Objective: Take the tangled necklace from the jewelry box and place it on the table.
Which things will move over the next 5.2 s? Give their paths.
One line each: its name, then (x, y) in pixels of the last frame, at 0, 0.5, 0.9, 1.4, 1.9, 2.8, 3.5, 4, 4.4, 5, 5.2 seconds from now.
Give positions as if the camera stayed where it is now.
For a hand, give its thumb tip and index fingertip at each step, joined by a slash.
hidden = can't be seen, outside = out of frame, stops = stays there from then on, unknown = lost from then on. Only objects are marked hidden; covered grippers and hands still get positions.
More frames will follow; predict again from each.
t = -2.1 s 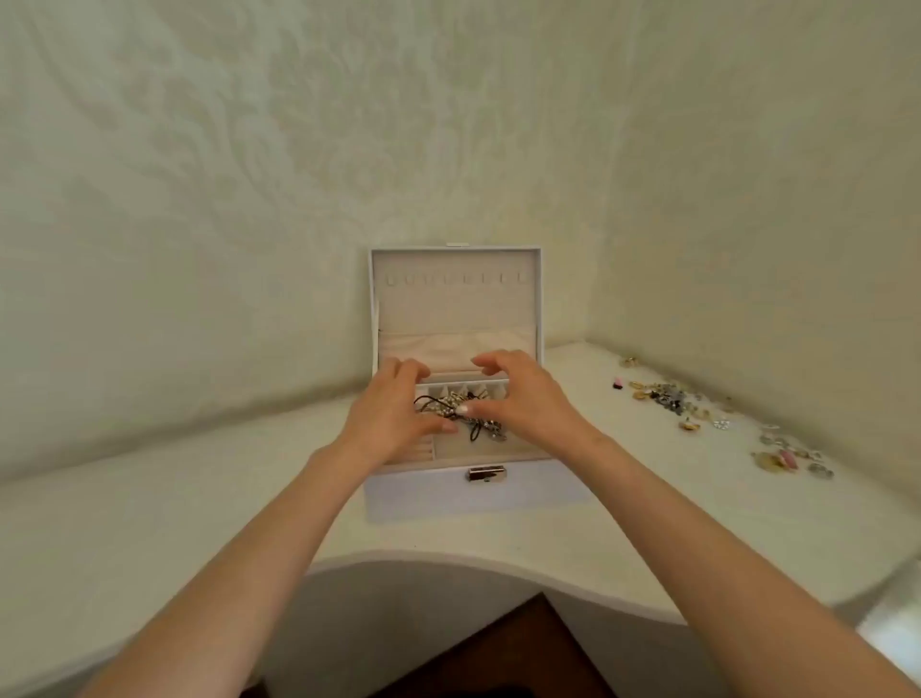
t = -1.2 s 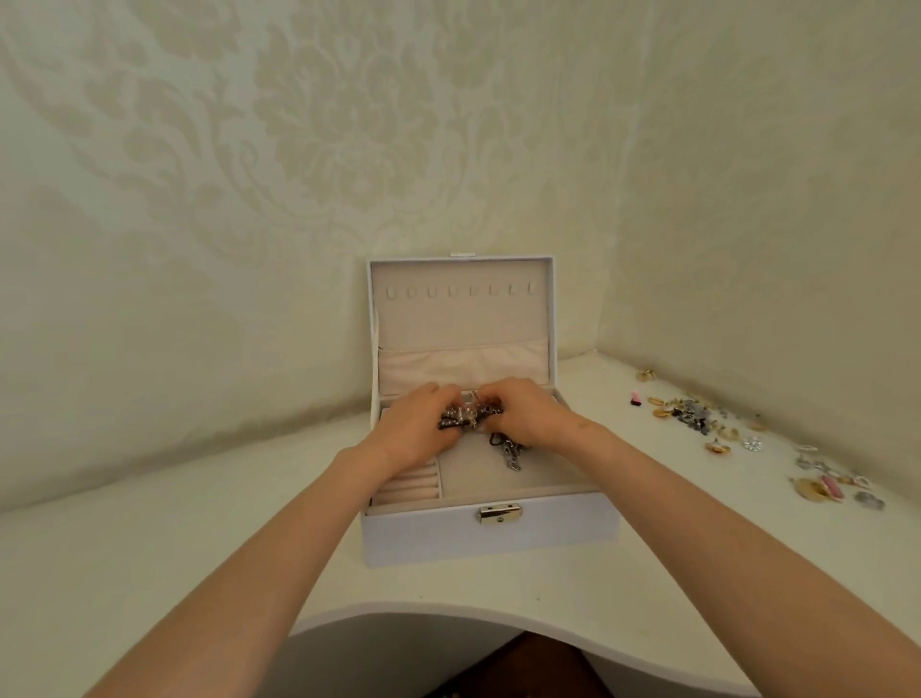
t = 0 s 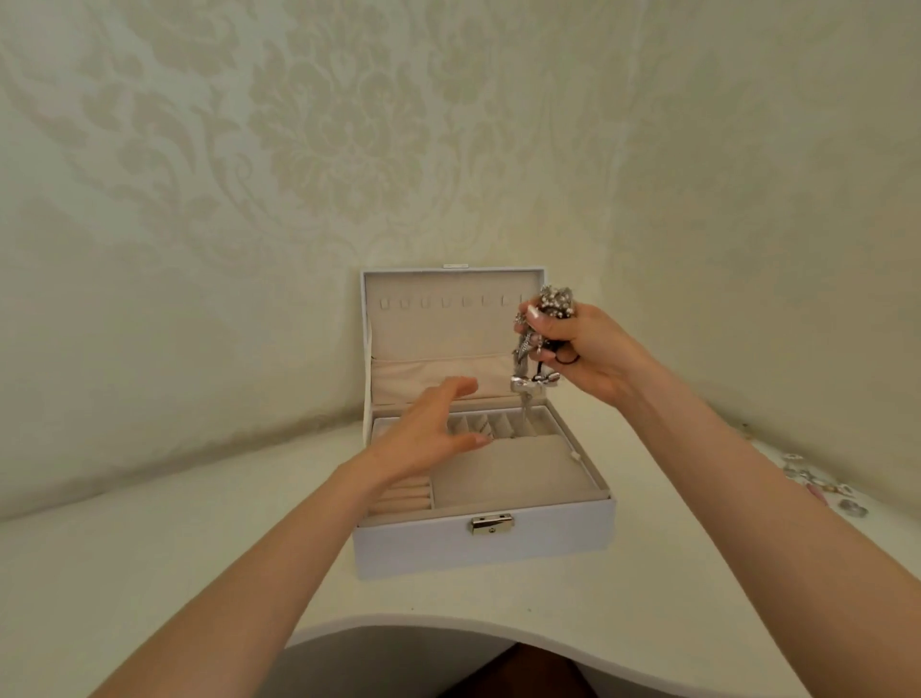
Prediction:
white jewelry box: (468, 426) (468, 426) (468, 426) (468, 426) (465, 423) (513, 369) (539, 373) (548, 371) stops
tangled bunch of necklaces: (544, 331) (562, 305) (557, 308) (555, 343) (499, 443) (536, 382) (548, 405) (548, 398) (596, 344) (599, 507) (589, 516)
left hand: (492, 437)/(479, 377) (495, 433)/(481, 417) (489, 429)/(484, 432) (437, 398)/(435, 407) (406, 443)/(406, 454) (481, 389)/(484, 399) (495, 396)/(494, 404) (501, 389)/(496, 397) (533, 334)/(532, 345) (560, 485)/(553, 491) (559, 504)/(560, 502)
right hand: (523, 317)/(520, 310) (545, 276)/(543, 271) (541, 282)/(540, 276) (529, 329)/(527, 324) (479, 442)/(474, 438) (556, 389)/(534, 382) (576, 420)/(562, 395) (573, 407)/(562, 391) (572, 334)/(572, 334) (578, 504)/(582, 498) (581, 521)/(578, 504)

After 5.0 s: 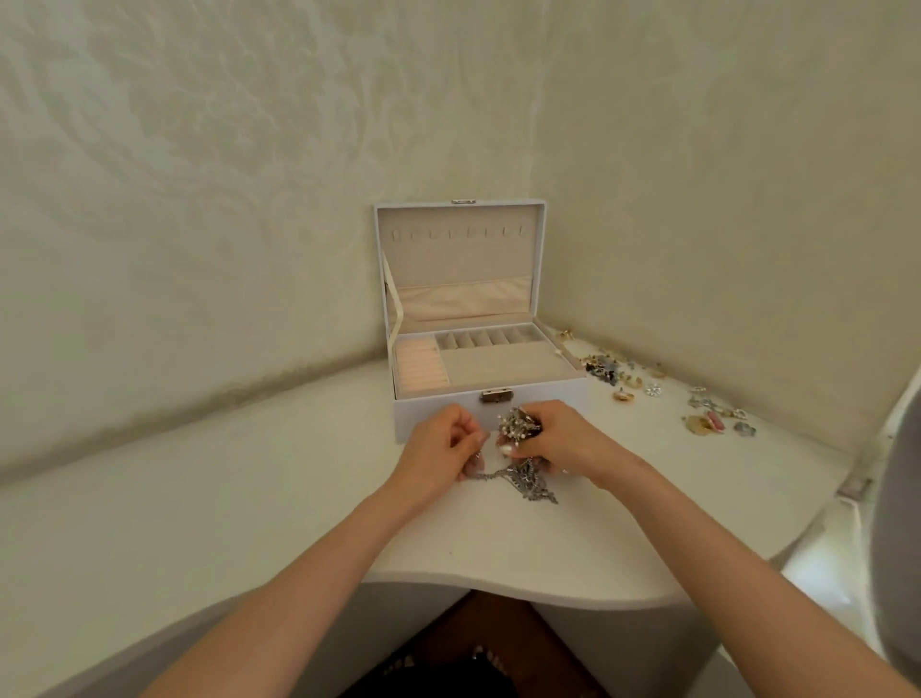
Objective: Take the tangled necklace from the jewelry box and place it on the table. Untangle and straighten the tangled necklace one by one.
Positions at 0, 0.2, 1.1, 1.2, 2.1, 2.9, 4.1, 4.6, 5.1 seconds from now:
tangled bunch of necklaces: (521, 452) (513, 461) (505, 456) (504, 455) (498, 455) (494, 451) (506, 480) (497, 478) (516, 486)
silver chain necklace: hidden hidden hidden hidden hidden hidden (523, 351) (545, 373) (567, 367)
left hand: (484, 435)/(477, 441) (485, 454)/(485, 451) (476, 435)/(474, 429) (468, 433)/(470, 424) (444, 460)/(478, 441) (460, 473)/(486, 453) (517, 431)/(529, 431) (488, 404)/(492, 403) (522, 484)/(524, 452)
right hand: (502, 451)/(506, 445) (505, 467)/(503, 452) (550, 434)/(523, 431) (544, 415)/(528, 425) (569, 443)/(551, 430) (513, 467)/(519, 469) (559, 286)/(558, 290) (574, 300)/(577, 306) (579, 278)/(578, 290)

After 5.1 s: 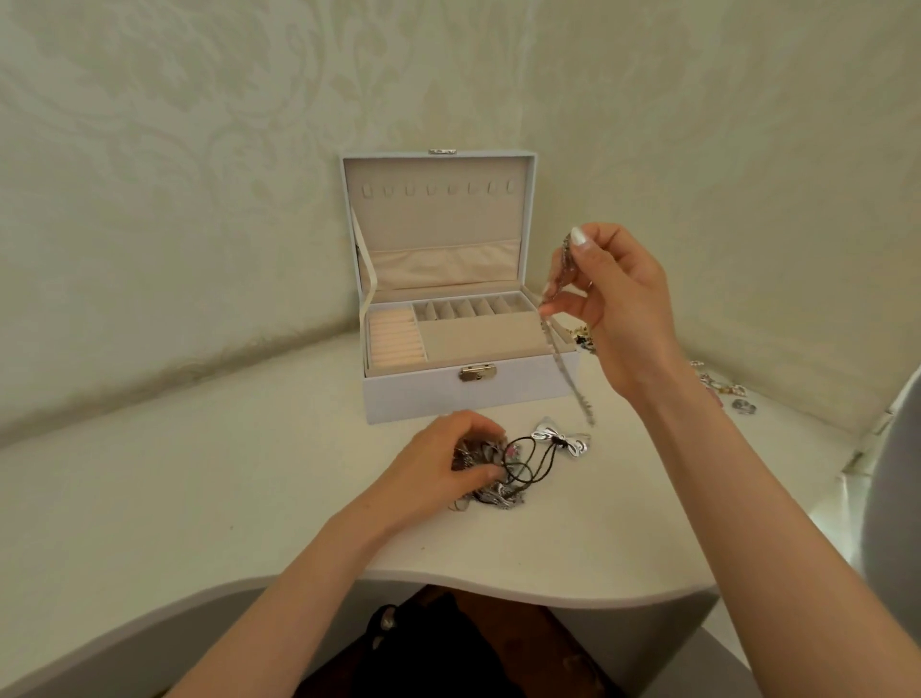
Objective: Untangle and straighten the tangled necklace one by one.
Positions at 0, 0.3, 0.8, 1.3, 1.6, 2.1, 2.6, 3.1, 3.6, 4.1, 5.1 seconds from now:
white jewelry box: (452, 288) (452, 288) (452, 288) (452, 288) (452, 288) (452, 288) (452, 288) (452, 288) (452, 288) (452, 288) (423, 287)
tangled bunch of necklaces: (497, 472) (504, 491) (504, 491) (504, 491) (504, 491) (504, 491) (492, 495) stops
silver chain necklace: (554, 343) (504, 325) (476, 386) (468, 420) (468, 420) (459, 422) (459, 422) (449, 422) (415, 432) (428, 422) (441, 420)
left hand: (504, 469)/(507, 434) (512, 387)/(462, 339) (423, 404)/(419, 416) (393, 417)/(391, 429) (386, 420)/(384, 425) (460, 455)/(439, 451) (446, 462)/(446, 469) (394, 458)/(396, 449) (357, 446)/(364, 421) (395, 445)/(400, 418) (414, 373)/(394, 368)
right hand: (570, 238)/(569, 252) (527, 251)/(525, 262) (540, 366)/(526, 357) (544, 413)/(538, 413) (550, 407)/(546, 406) (489, 435)/(494, 428) (499, 454)/(500, 453) (523, 412)/(500, 405) (475, 409)/(489, 416) (489, 415)/(483, 410) (539, 360)/(540, 306)

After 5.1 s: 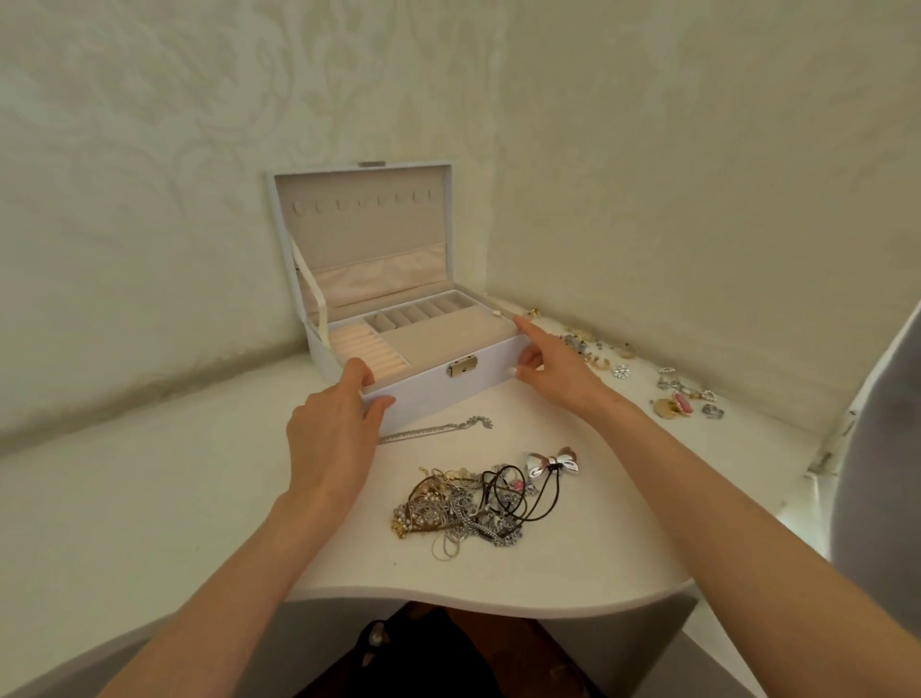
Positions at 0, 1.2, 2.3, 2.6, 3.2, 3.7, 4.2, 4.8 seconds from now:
white jewelry box: (396, 299) (429, 325) (443, 291) stops
tangled bunch of necklaces: (471, 505) (471, 505) (471, 505) (471, 505) (471, 505) (465, 503) (461, 489) (452, 487)
left hand: (388, 385)/(368, 381) (403, 329)/(392, 312) (402, 323)/(377, 293) (370, 454)/(359, 426) (363, 447)/(352, 441) (434, 486)/(424, 475) (406, 442)/(409, 440) (412, 457)/(419, 456)
right hand: (514, 369)/(515, 316) (517, 355)/(499, 317) (487, 362)/(481, 342) (486, 413)/(485, 409) (506, 422)/(505, 414) (466, 492)/(471, 477) (474, 447)/(484, 438) (471, 457)/(463, 452)

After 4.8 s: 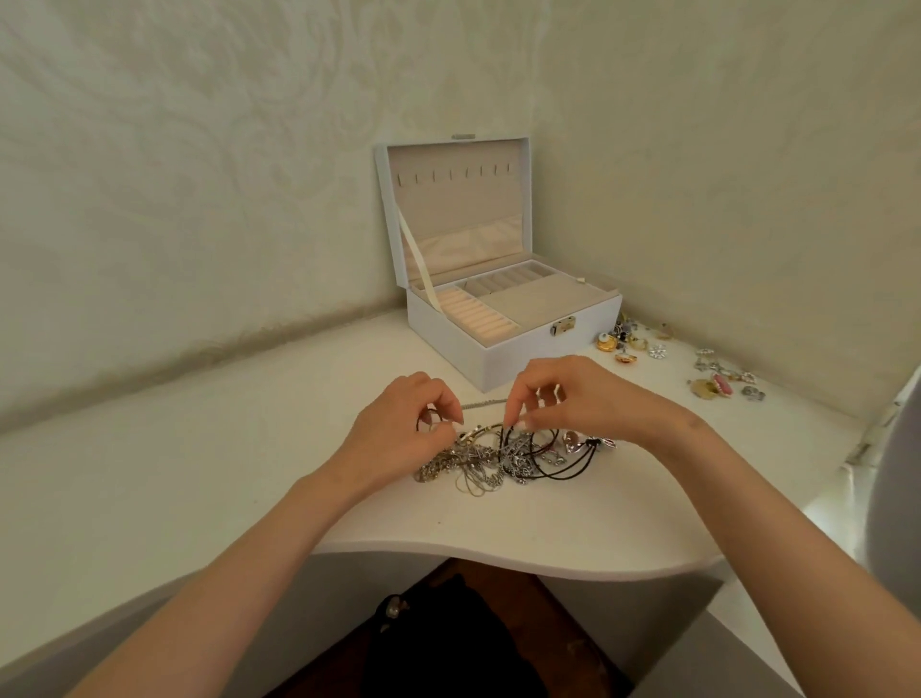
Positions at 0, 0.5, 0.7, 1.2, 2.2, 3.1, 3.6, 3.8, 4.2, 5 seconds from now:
tangled bunch of necklaces: (492, 456) (495, 451) (498, 448) (494, 453) (467, 446) (489, 459) (482, 461) stops
silver necklace with star charms: hidden hidden hidden hidden hidden (531, 379) (526, 339) (538, 316) (530, 358) (484, 364)
left hand: (454, 425)/(461, 425) (489, 467)/(481, 462) (490, 468)/(481, 460) (504, 420)/(497, 423) (477, 388)/(479, 392) (506, 426)/(496, 418) (511, 401)/(521, 409) (506, 395)/(514, 405) (459, 338)/(483, 338) (390, 359)/(394, 361)
right hand: (512, 427)/(505, 422) (521, 419)/(519, 410) (529, 370)/(536, 360) (518, 360)/(521, 350) (480, 455)/(495, 436) (540, 351)/(558, 352) (534, 289)/(546, 296) (574, 255)/(588, 270) (588, 285)/(585, 289) (554, 355)/(551, 349)

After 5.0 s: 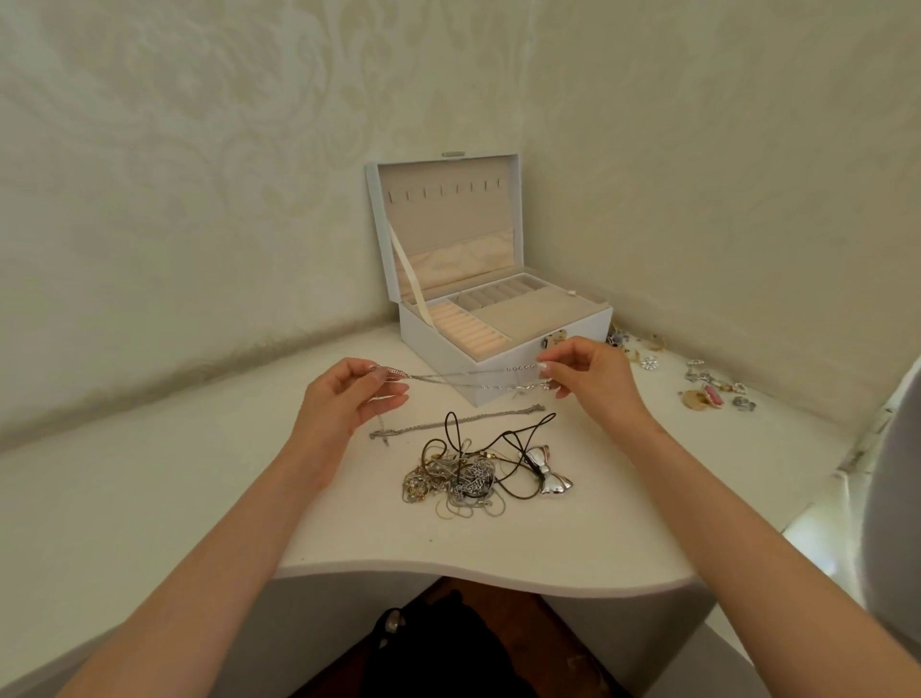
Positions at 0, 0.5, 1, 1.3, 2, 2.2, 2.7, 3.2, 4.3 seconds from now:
tangled bunch of necklaces: (469, 475) (469, 475) (469, 475) (469, 475) (491, 502) (487, 506) (495, 499) stops
silver necklace with star charms: (475, 379) (470, 408) (468, 408) (466, 411) (466, 411) (466, 411) (466, 411) (466, 411) hidden
thin silver necklace with ribbon pendant: hidden hidden hidden hidden hidden hidden hidden (455, 478) (475, 416)
left hand: (381, 374)/(384, 376) (391, 412)/(382, 420) (381, 416)/(375, 417) (410, 418)/(407, 417) (467, 541)/(464, 470) (459, 520)/(459, 480) (442, 484)/(446, 474) (446, 487)/(441, 464) (480, 426)/(472, 420)
right hand: (545, 368)/(541, 361) (546, 389)/(542, 386) (553, 387)/(544, 387) (523, 394)/(516, 388) (557, 478)/(551, 471) (529, 499)/(516, 483) (541, 503)/(542, 496) (478, 487)/(473, 474) (489, 378)/(491, 400)

